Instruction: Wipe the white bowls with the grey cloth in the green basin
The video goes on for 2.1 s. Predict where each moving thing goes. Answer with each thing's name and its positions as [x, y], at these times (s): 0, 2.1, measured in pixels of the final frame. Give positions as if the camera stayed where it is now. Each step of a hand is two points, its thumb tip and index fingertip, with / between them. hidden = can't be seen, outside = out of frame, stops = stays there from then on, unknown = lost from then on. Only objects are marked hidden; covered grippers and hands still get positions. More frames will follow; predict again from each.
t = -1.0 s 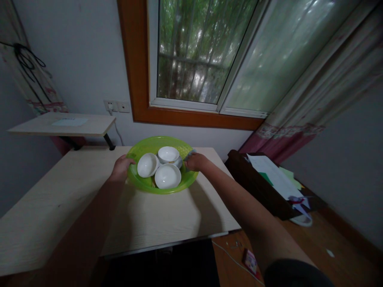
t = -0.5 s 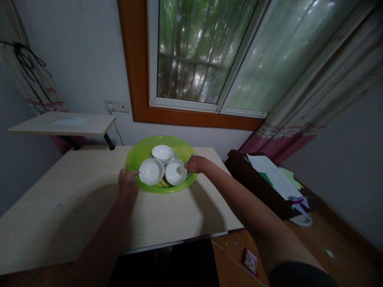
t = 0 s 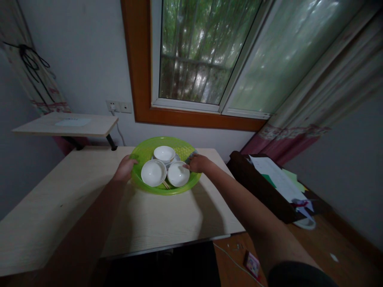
grey cloth: [191, 157] [193, 167]
right hand: [183, 167]/[190, 168] [193, 176]/[193, 175]

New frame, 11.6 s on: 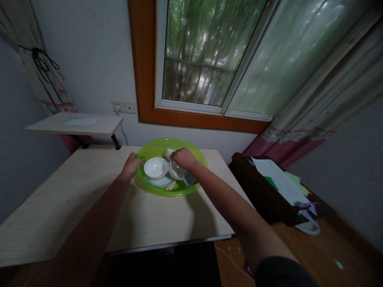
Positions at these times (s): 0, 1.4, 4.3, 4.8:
grey cloth: [189, 179] [193, 177] [197, 166] [198, 161]
right hand: [174, 159]/[175, 160] [188, 172]/[192, 174] [197, 170]/[199, 169] [202, 156]/[200, 156]

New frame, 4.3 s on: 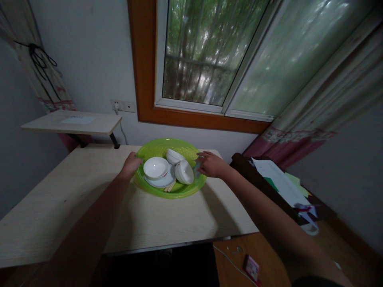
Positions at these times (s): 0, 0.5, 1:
right hand: [197, 170]/[199, 170] [202, 156]/[200, 156] [211, 153]/[208, 152]

